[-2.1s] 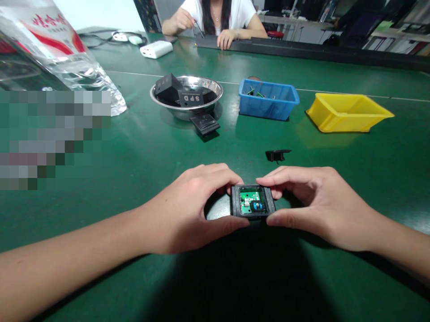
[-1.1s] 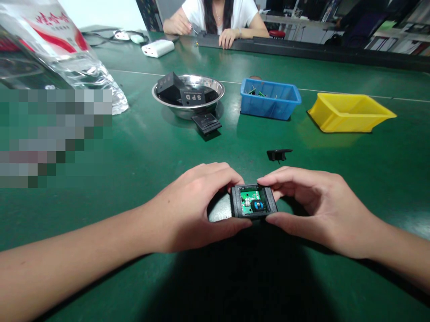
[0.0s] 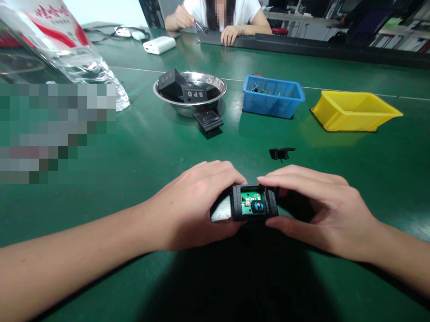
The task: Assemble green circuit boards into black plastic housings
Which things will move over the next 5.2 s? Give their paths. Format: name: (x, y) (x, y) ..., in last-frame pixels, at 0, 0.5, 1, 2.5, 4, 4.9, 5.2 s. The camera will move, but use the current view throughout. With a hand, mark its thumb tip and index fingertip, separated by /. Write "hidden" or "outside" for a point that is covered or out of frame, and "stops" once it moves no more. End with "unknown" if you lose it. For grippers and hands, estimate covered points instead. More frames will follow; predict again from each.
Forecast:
black plastic housing with circuit board: (254, 203) (255, 203) (254, 201) (254, 203) (248, 194) (248, 197) (244, 201)
black plastic cover: (282, 153) (282, 153) (282, 153) (282, 153) (276, 161) (275, 188) (265, 202)
left hand: (235, 213)/(244, 194) (243, 221)/(248, 192) (244, 217)/(245, 193) (253, 222)/(244, 197) (244, 210)/(243, 186) (245, 215)/(243, 190) (247, 220)/(245, 192)
right hand: (266, 224)/(253, 188) (267, 225)/(255, 191) (269, 222)/(255, 189) (266, 222)/(255, 192) (280, 175)/(281, 171) (276, 211)/(272, 187) (273, 221)/(261, 204)

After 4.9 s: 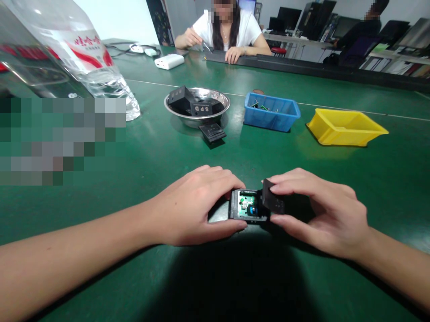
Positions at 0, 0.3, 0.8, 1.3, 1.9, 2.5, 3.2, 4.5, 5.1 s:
black plastic housing with circuit board: (247, 205) (244, 209) (241, 208) (242, 208) (242, 207) (250, 202) (259, 191) (258, 202) (256, 203)
black plastic cover: (272, 197) (263, 209) (257, 208) (254, 207) (252, 205) (255, 201) (263, 194) (264, 207) (260, 208)
left hand: (244, 222)/(243, 198) (246, 226)/(244, 200) (247, 226)/(247, 198) (245, 225)/(246, 199) (245, 223)/(244, 198) (242, 210)/(252, 186) (260, 191)/(263, 175) (258, 196)/(260, 190) (261, 202)/(262, 194)
right hand: (273, 218)/(269, 195) (270, 227)/(259, 211) (264, 227)/(256, 212) (264, 224)/(253, 211) (267, 221)/(258, 216) (267, 210)/(257, 188) (263, 211)/(273, 186) (266, 222)/(267, 196) (263, 218)/(262, 194)

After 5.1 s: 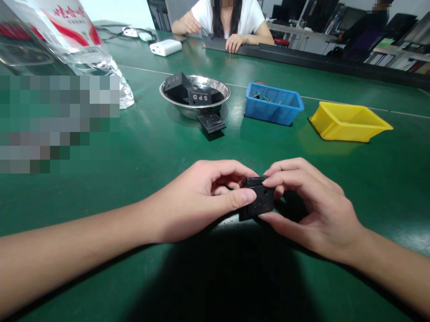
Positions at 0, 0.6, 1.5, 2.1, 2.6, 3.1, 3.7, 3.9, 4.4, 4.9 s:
black plastic housing with circuit board: (257, 198) (256, 196) (257, 198) (261, 196) (265, 188) (265, 195) (264, 203) (263, 203) (262, 206) (260, 203)
black plastic cover: (261, 202) (258, 200) (260, 203) (263, 199) (269, 191) (270, 199) hidden hidden hidden hidden
left hand: (263, 196)/(263, 188) (262, 198)/(261, 189) (259, 198)/(256, 189) (264, 204)/(260, 186) (262, 213)/(256, 201) (266, 213)/(255, 202) (263, 220)/(241, 223) (261, 220)/(240, 225) (265, 218)/(247, 217) (260, 212)/(245, 219)
right hand: (263, 213)/(263, 188) (261, 213)/(263, 190) (264, 217)/(271, 192) (265, 211)/(276, 191) (260, 213)/(259, 182) (260, 224)/(257, 187) (263, 223)/(256, 210) (261, 221)/(257, 211) (261, 226)/(253, 203) (261, 217)/(254, 208)

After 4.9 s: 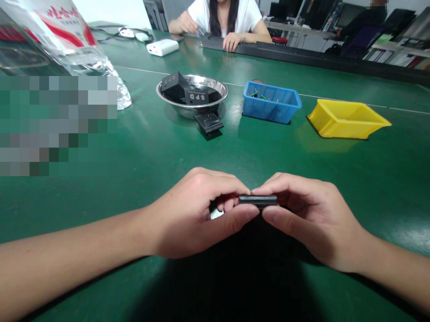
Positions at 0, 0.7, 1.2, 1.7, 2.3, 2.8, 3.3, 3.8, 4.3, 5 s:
black plastic housing with circuit board: (258, 201) (261, 198) (263, 196) (254, 213) (254, 222) (254, 221) (250, 214) (200, 169) (186, 134) (186, 134)
steel bowl of black housings: (192, 96) (192, 96) (192, 96) (192, 96) (192, 96) (192, 96) (192, 96) (192, 96) (192, 96) (173, 56)
left hand: (257, 211)/(243, 217) (260, 215)/(233, 221) (265, 221)/(233, 214) (265, 227)/(235, 222) (260, 239)/(238, 235) (253, 243)/(240, 234) (253, 238)/(259, 192) (199, 181)/(184, 172) (169, 128)/(167, 134) (160, 108)/(165, 109)
right hand: (259, 215)/(252, 206) (258, 223)/(253, 198) (264, 218)/(254, 180) (262, 218)/(257, 200) (262, 230)/(246, 210) (262, 231)/(249, 212) (257, 210)/(249, 195) (257, 178)/(252, 176) (269, 171)/(265, 181) (286, 153)/(279, 157)

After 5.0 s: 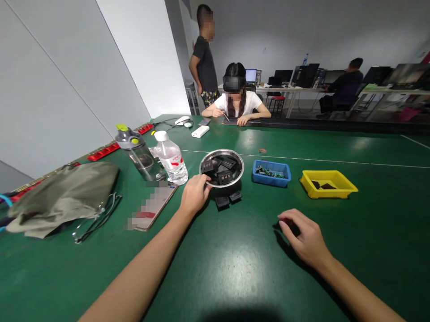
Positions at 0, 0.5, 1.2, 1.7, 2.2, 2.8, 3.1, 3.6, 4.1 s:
steel bowl of black housings: (222, 170) (237, 175) (220, 171) (224, 172) stops
blue bin of circuit boards: (271, 174) (271, 174) (271, 174) (274, 174) (283, 201) (286, 198) (287, 198) (281, 186) (275, 181)
empty black plastic housing: hidden (237, 187) (260, 243) stops
green circuit board: hidden hidden hidden hidden hidden hidden (276, 200) (251, 223) (249, 229)
left hand: (208, 185)/(210, 183) (218, 194)/(222, 192) (213, 182)/(211, 182) (209, 185)/(208, 177) (256, 196)/(252, 199) (281, 204)/(273, 209) (277, 197)/(274, 202) (247, 219)/(245, 219) (248, 232)/(250, 231)
right hand: (281, 220)/(278, 222) (232, 188)/(237, 180) (262, 246)/(260, 233) (279, 187)/(282, 186) (294, 218)/(295, 223) (293, 215)/(294, 220) (293, 215)/(293, 219) (287, 198)/(290, 200) (314, 194)/(321, 194)

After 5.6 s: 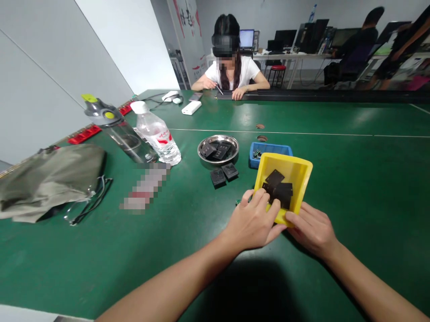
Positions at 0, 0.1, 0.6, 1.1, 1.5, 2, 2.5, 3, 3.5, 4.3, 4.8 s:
yellow plastic bin: (282, 187) (282, 186) (289, 183) (312, 174) (340, 166) (335, 164) stops
empty black plastic housing: (257, 216) (257, 216) (257, 216) (257, 216) (257, 216) (262, 221) (281, 195) (272, 193) (267, 191) (268, 203) (258, 214)
green circuit board: hidden (242, 204) (242, 204) (242, 204) (242, 204) (250, 209) (252, 205) (250, 203) (253, 204) (249, 192) (250, 192)
black plastic cover: (281, 195) (281, 196) (280, 197) (240, 186) (228, 201) (235, 204) (241, 207) stops
left hand: (287, 226)/(277, 205) (289, 225)/(284, 200) (286, 218)/(288, 205) (239, 192)/(238, 190) (225, 201)/(228, 195) (249, 218)/(249, 207) (246, 209)/(247, 203) (244, 206)/(247, 202) (250, 206)/(252, 202) (245, 200)/(243, 204) (255, 224)/(254, 209)
right hand: (284, 220)/(281, 220) (284, 221)/(279, 219) (287, 218)/(284, 216) (310, 201)/(315, 207) (321, 175)/(330, 179) (264, 230)/(259, 208) (279, 202)/(275, 186) (277, 201)/(270, 185) (273, 198)/(269, 187) (273, 211)/(271, 200) (263, 203)/(254, 191)

